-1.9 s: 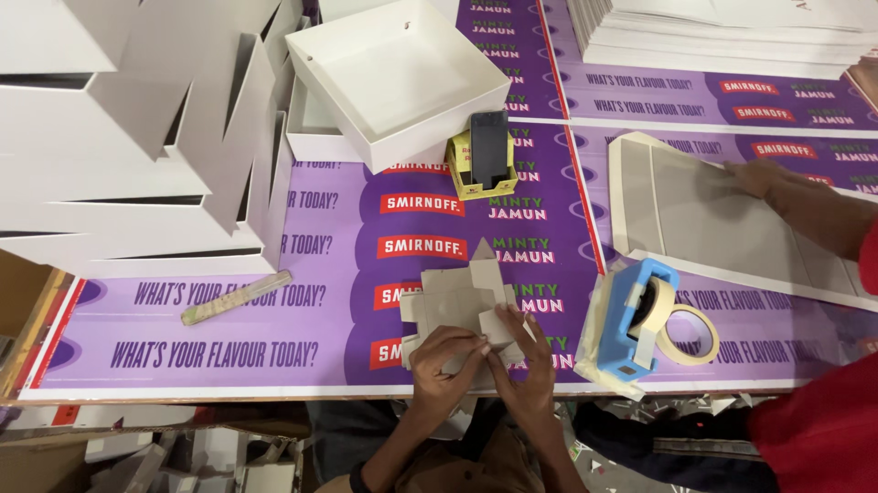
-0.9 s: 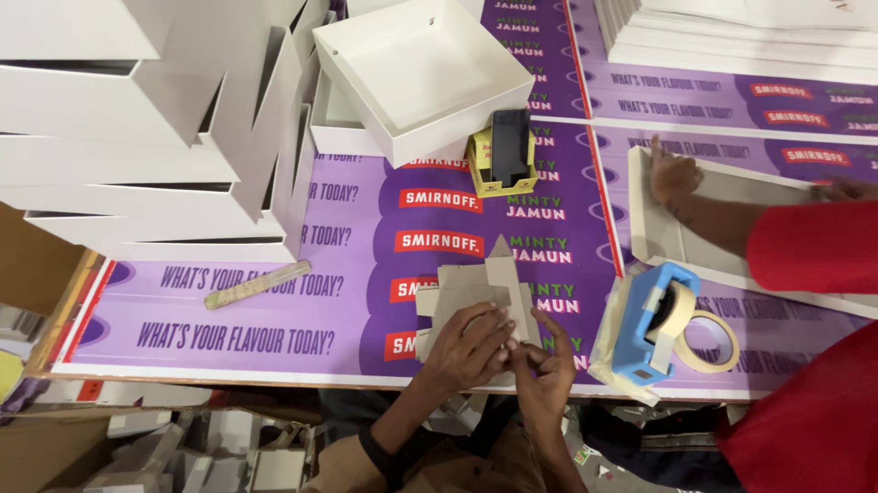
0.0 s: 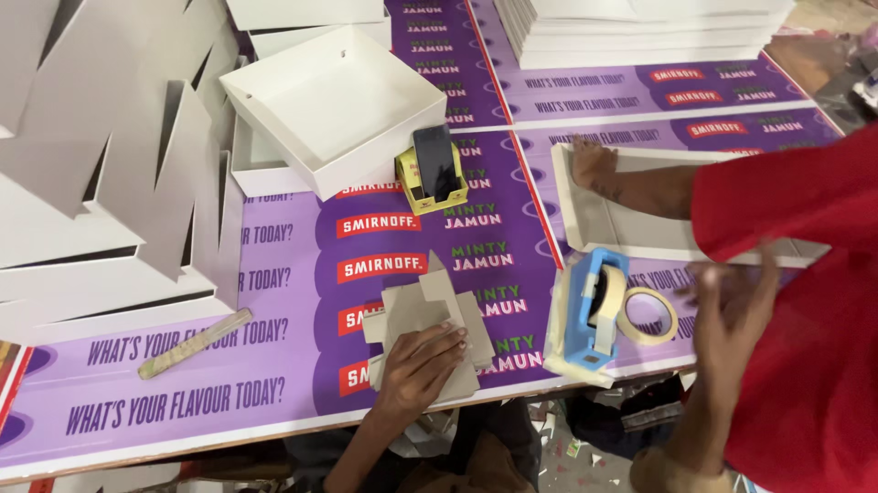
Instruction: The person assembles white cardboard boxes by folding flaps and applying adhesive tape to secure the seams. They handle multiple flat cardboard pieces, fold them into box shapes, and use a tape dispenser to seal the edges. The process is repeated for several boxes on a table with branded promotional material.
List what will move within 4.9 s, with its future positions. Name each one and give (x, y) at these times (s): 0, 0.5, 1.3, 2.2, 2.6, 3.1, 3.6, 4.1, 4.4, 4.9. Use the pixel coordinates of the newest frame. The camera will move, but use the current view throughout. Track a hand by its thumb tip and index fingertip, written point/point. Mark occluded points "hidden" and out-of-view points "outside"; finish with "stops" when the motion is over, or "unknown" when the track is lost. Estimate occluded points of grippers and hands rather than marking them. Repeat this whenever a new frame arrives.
small grey cardboard box: (438, 312) (430, 315) (429, 331) (438, 342) (427, 332) (423, 338) (428, 334) (433, 329) (432, 327) (433, 337)
left hand: (461, 361)/(462, 348) (399, 284)/(375, 245) (401, 318)/(391, 292) (453, 374)/(411, 337) (448, 393)/(433, 340) (428, 380)/(417, 339) (452, 380)/(439, 336) (456, 370)/(459, 338) (447, 374)/(449, 353) (443, 376)/(449, 358)
right hand: (711, 263)/(768, 227) (447, 388)/(486, 316) (715, 399)/(718, 328) (506, 366)/(462, 336) (453, 370)/(445, 362) (447, 371)/(447, 368) (450, 380)/(447, 346) (468, 360)/(461, 363) (471, 363)/(465, 361) (470, 381)/(466, 364)

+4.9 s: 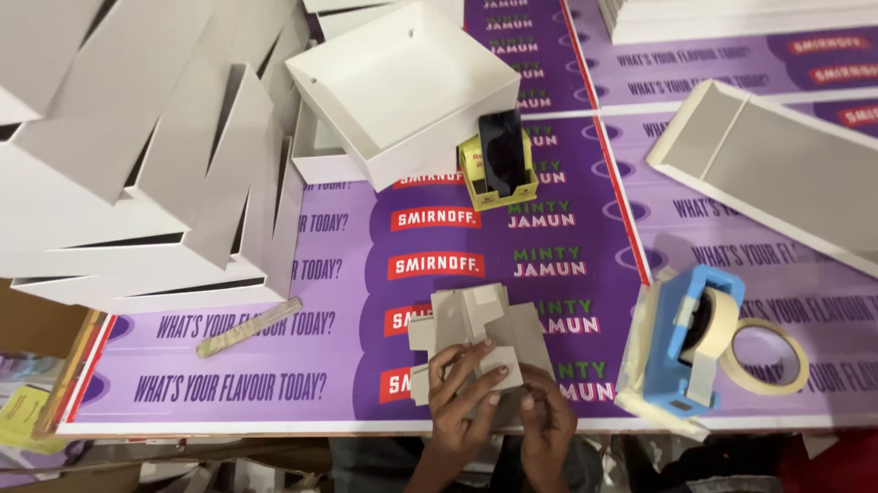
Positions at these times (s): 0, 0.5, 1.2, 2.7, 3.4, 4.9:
small grey cardboard box: (488, 338) (491, 327) (484, 322) (481, 316) (482, 317) (490, 326)
piece of masking tape: hidden hidden hidden (761, 387) (753, 389) (552, 308)
piece of masking tape: hidden hidden hidden hidden (681, 379) (517, 365)
left hand: (496, 385)/(504, 365) (500, 376)/(504, 355) (503, 371)/(499, 350) (499, 364)/(493, 344) (496, 360)/(493, 342) (513, 392)/(510, 343)
right hand: (529, 391)/(525, 371) (526, 371)/(523, 363) (729, 394)/(731, 371) (747, 404)/(768, 383) (682, 389)/(751, 381) (514, 369)/(553, 312)

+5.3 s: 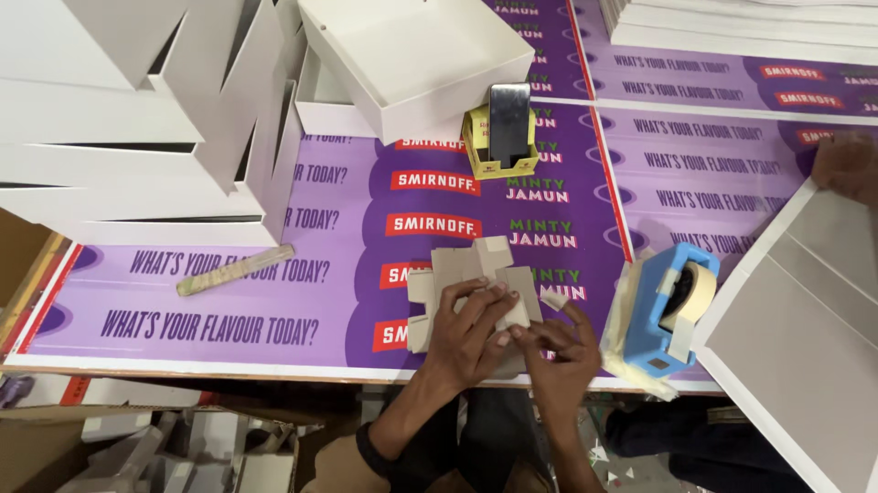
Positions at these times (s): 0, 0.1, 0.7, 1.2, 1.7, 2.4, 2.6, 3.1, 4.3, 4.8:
small grey cardboard box: (497, 285) (495, 294) (475, 299) (502, 284) (498, 290) (504, 297) (505, 294) (498, 291) hidden hidden
small grey cardboard box: hidden hidden hidden hidden hidden hidden hidden hidden (476, 305) (491, 360)
piece of masking tape: (554, 299) (542, 308) (550, 300) (562, 311) (545, 351) (508, 338) (508, 335) hidden hidden hidden
left hand: (511, 336)/(512, 300) (512, 338)/(512, 300) (447, 325)/(425, 302) (500, 338)/(494, 315) (495, 332)/(494, 324) (497, 356)/(504, 327) (503, 338)/(508, 313) (491, 333)/(503, 308) (435, 350)/(433, 322) (466, 362)/(444, 325)
right hand: (513, 336)/(552, 306) (508, 339)/(548, 305) (495, 340)/(548, 298) (516, 341)/(559, 303) (535, 347)/(545, 332) (510, 337)/(544, 305) (508, 340)/(548, 302) (484, 345)/(553, 314) (508, 329)/(549, 297) (514, 368)/(534, 351)

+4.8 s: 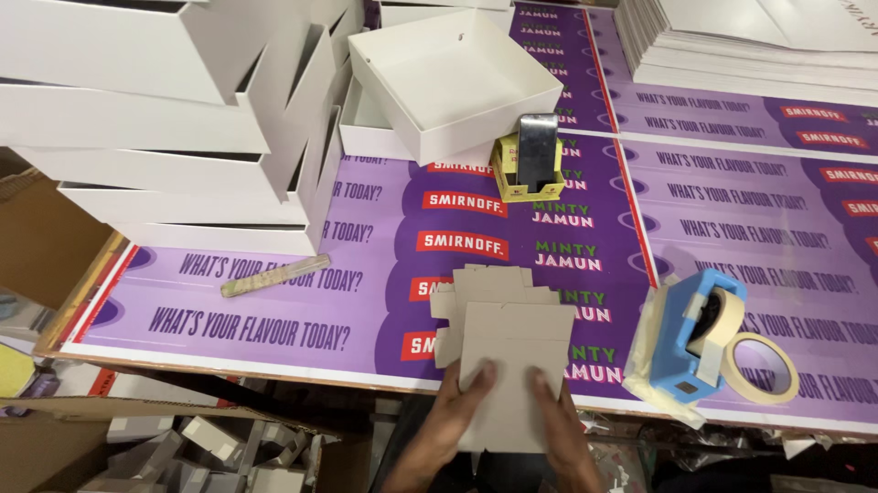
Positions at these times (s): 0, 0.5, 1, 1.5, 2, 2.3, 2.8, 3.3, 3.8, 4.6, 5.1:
small grey cardboard box: (513, 373) (473, 383) (534, 395) (523, 311) (522, 308) (520, 303) (528, 298) (525, 294) (524, 300) (529, 301) (521, 306)
piece of masking tape: hidden hidden hidden hidden hidden hidden hidden (729, 405) (802, 347) (668, 332) (600, 315)
piece of masking tape: hidden hidden hidden hidden hidden hidden hidden hidden (721, 347) (569, 370) (551, 357)
left hand: (490, 372)/(468, 337) (425, 363)/(419, 336) (491, 366)/(475, 324) (538, 361)/(547, 327) (545, 362)/(546, 345) (549, 361)/(549, 348) (549, 349)/(553, 333) (549, 345)/(550, 330) (546, 348)/(548, 334) (545, 363)/(550, 332) (540, 364)/(549, 334)
right hand: (535, 382)/(554, 367) (511, 443)/(528, 413) (555, 421)/(558, 391) (550, 365)/(546, 348) (558, 359)/(555, 345) (718, 385)/(734, 373) (725, 353)/(723, 363) (724, 410)/(752, 403) (718, 359)/(779, 351) (571, 377)/(655, 330) (554, 360)/(598, 324)

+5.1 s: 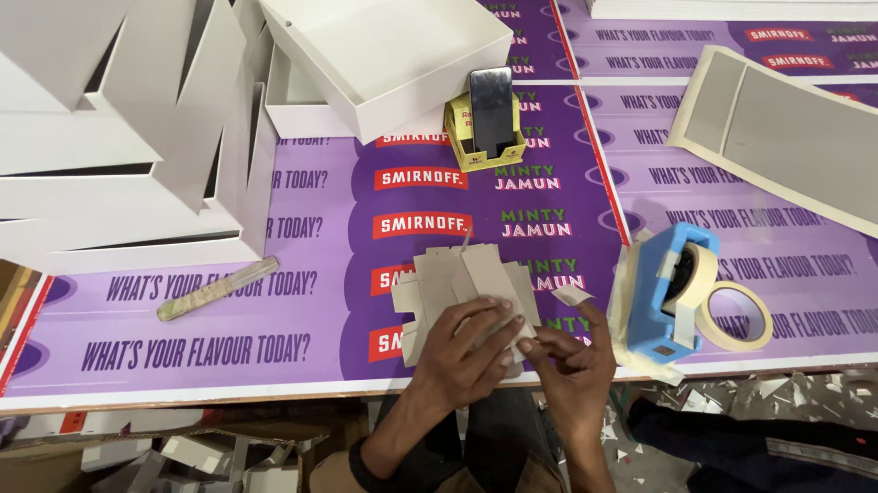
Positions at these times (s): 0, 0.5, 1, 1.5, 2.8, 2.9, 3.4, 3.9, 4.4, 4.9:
small grey cardboard box: (487, 293) (478, 300) (470, 309) (471, 298) (467, 296) (467, 295) (472, 300) (509, 397) (467, 359) (473, 292)
piece of masking tape: (571, 294) (557, 288) (590, 321) (524, 348) (495, 346) (494, 348) hidden hidden hidden hidden
left hand: (510, 356)/(517, 324) (493, 346)/(497, 322) (435, 355)/(430, 328) (473, 360)/(464, 335) (488, 402)/(478, 356) (486, 397)/(488, 350) (505, 357)/(501, 335) (428, 424)/(419, 327) (459, 372)/(432, 320) (493, 348)/(495, 314)
right hand: (526, 346)/(570, 303) (508, 348)/(551, 300) (492, 352)/(571, 302) (482, 361)/(515, 315) (497, 349)/(514, 318) (497, 351)/(516, 316) (495, 358)/(526, 331) (560, 393)/(566, 358) (529, 380)/(562, 336) (506, 337)/(498, 329)

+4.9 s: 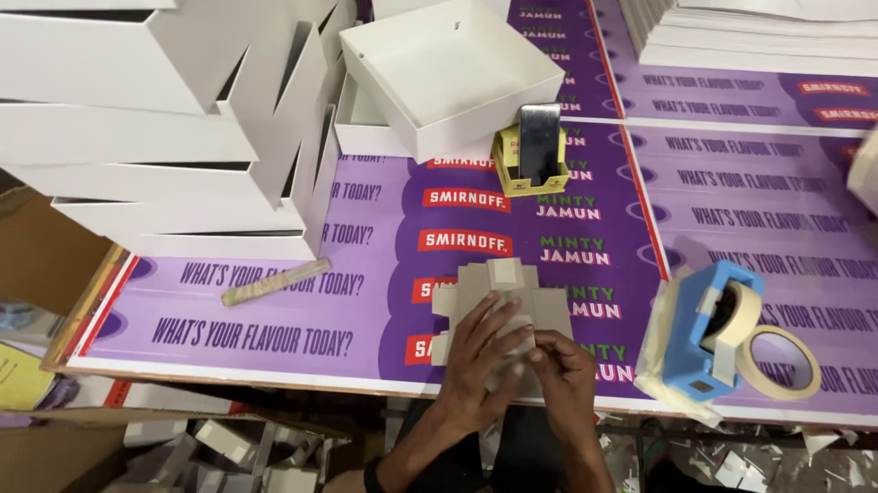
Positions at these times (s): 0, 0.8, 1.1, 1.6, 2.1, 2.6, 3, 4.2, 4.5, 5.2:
small grey cardboard box: (505, 304) (513, 310) (511, 302) (505, 302) (508, 300) (513, 298) (519, 303) (517, 313) (487, 331) (505, 320)
piece of masking tape: hidden hidden hidden (718, 341) (767, 378) (793, 386) (736, 443) (564, 319) (576, 351) (550, 370)
piece of masking tape: hidden hidden hidden hidden hidden (713, 369) (611, 435) (526, 356) hidden hidden
left hand: (520, 357)/(525, 324) (519, 354)/(530, 332) (520, 348)/(529, 329) (515, 343)/(525, 327) (516, 346)/(525, 330) (522, 345)/(531, 327) (528, 357)/(533, 332) (510, 357)/(514, 331) (453, 346)/(437, 338) (506, 375)/(499, 368)
right hand: (533, 351)/(526, 343) (526, 363)/(531, 344) (655, 375)/(695, 350) (723, 352)/(718, 353) (740, 396)/(777, 386) (710, 385)/(785, 383) (625, 422)/(737, 418) (519, 365)/(558, 328) (496, 387)/(573, 345) (512, 378)/(553, 340)

